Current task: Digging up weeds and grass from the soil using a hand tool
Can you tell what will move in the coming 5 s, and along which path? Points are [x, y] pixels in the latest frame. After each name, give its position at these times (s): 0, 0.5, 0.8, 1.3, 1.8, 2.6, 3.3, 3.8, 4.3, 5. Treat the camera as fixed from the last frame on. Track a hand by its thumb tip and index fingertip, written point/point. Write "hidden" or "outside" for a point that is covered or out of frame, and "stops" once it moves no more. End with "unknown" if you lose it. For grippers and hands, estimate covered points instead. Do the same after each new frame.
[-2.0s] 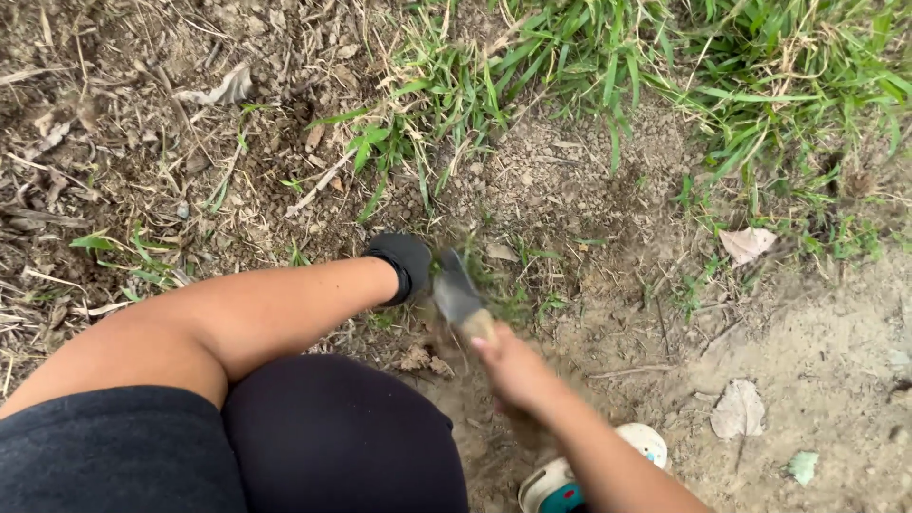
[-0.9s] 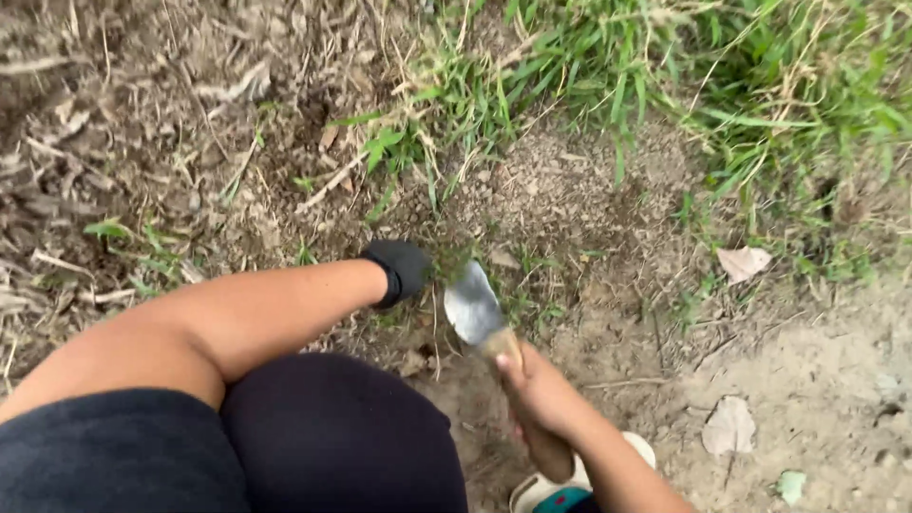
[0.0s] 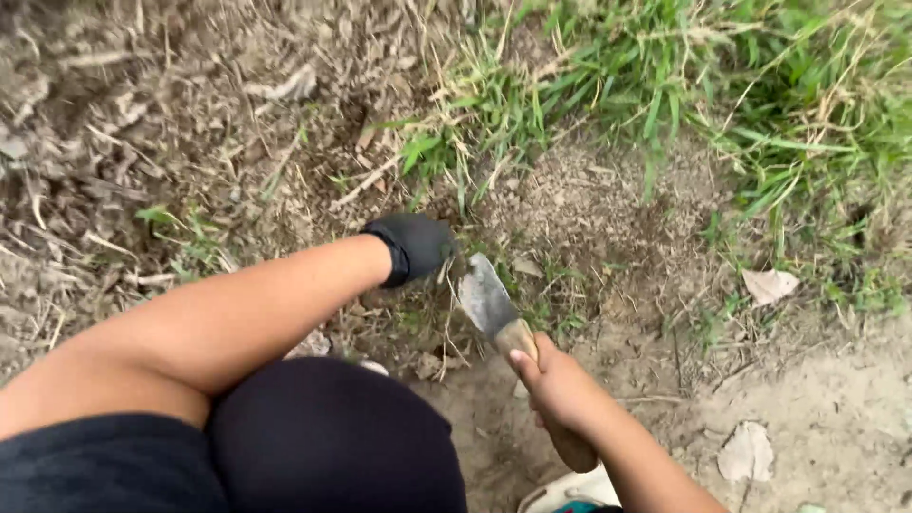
wooden-handled weeding knife: [519, 351] [538, 286] [567, 298] [590, 318] [595, 338] [596, 342] [584, 337] [578, 339] [552, 352] [495, 333]
small tuft of grass with roots: [456, 256] [469, 159] [518, 119] hidden hidden hidden hidden hidden hidden hidden
clump of thin grass weeds: hidden hidden hidden [517, 300] [517, 300] [508, 301] [462, 313] [454, 311] [481, 304] [461, 299]
left hand: [462, 250]/[447, 260] [475, 147]/[464, 147] [504, 132]/[478, 104] [483, 270]/[512, 240] [510, 278]/[504, 275] [478, 280]/[481, 279] [453, 295]/[462, 287] [445, 288]/[455, 286] [450, 292]/[458, 291] [432, 301]/[437, 299]
right hand: [517, 352]/[521, 358] [537, 293]/[534, 295] [562, 308]/[561, 309] [584, 327]/[585, 332] [589, 348]/[589, 351] [587, 350]/[588, 354] [578, 348]/[578, 349] [572, 349]/[573, 355] [549, 362]/[552, 367] [478, 327]/[482, 317]

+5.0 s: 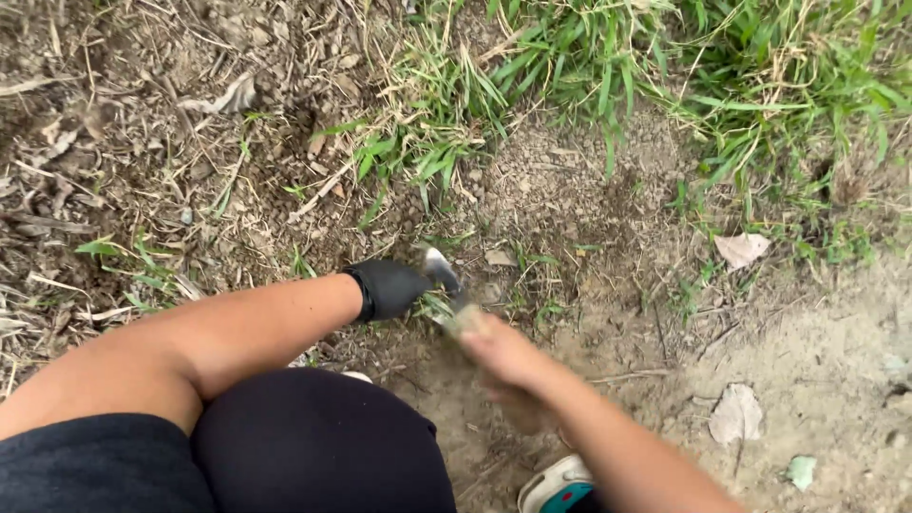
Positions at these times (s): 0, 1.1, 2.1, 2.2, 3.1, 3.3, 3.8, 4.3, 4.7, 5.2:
wooden-handled weeding knife: [475, 333] [544, 296] [515, 295] [517, 303] [615, 311] [615, 339] [617, 375] [559, 339] [557, 354] [578, 349]
clump of thin grass weeds: [435, 304] [489, 114] [499, 156] [499, 156] [499, 156] hidden hidden hidden hidden hidden
small green weed tuft: hidden hidden hidden hidden [545, 301] [545, 301] [546, 317] [558, 294] [548, 281] [517, 252]
left hand: [408, 308]/[414, 305] [475, 140]/[466, 93] [454, 247]/[452, 242] [457, 241]/[448, 246] [514, 255]/[538, 227] [493, 320]/[545, 260] [530, 316]/[541, 305] [522, 301]/[529, 297] [522, 271]/[533, 269] [508, 256]/[496, 254]
right hand: [456, 330]/[461, 318] [543, 307]/[541, 309] [490, 299]/[511, 297] [513, 304]/[512, 312] [613, 317]/[608, 322] [612, 344]/[607, 351] [612, 377]/[606, 385] [556, 340]/[551, 344] [556, 351]/[548, 354] [575, 356]/[573, 361]

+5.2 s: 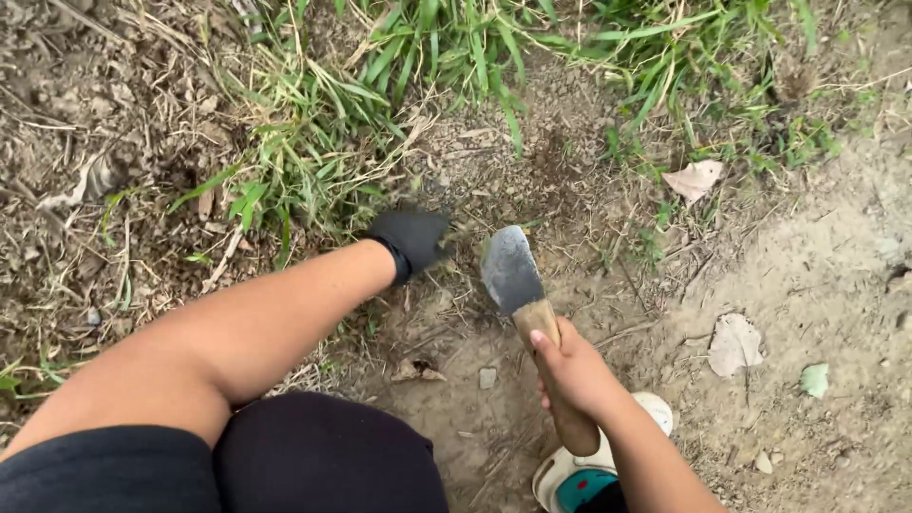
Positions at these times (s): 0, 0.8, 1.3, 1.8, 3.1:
wooden-handled weeding knife: [537, 326] [517, 303] [514, 309] [505, 297] [480, 313]
small green weed tuft: [447, 245] [424, 206] [442, 225] [443, 156] hidden
left hand: [446, 248]/[436, 247] [426, 208]/[407, 215] [437, 243]/[418, 248] [436, 180]/[424, 177] [236, 298]/[249, 298]
right hand: [534, 336]/[536, 339] [514, 306]/[515, 310] [511, 316]/[513, 317] [503, 300]/[499, 303] [486, 365]/[475, 342]

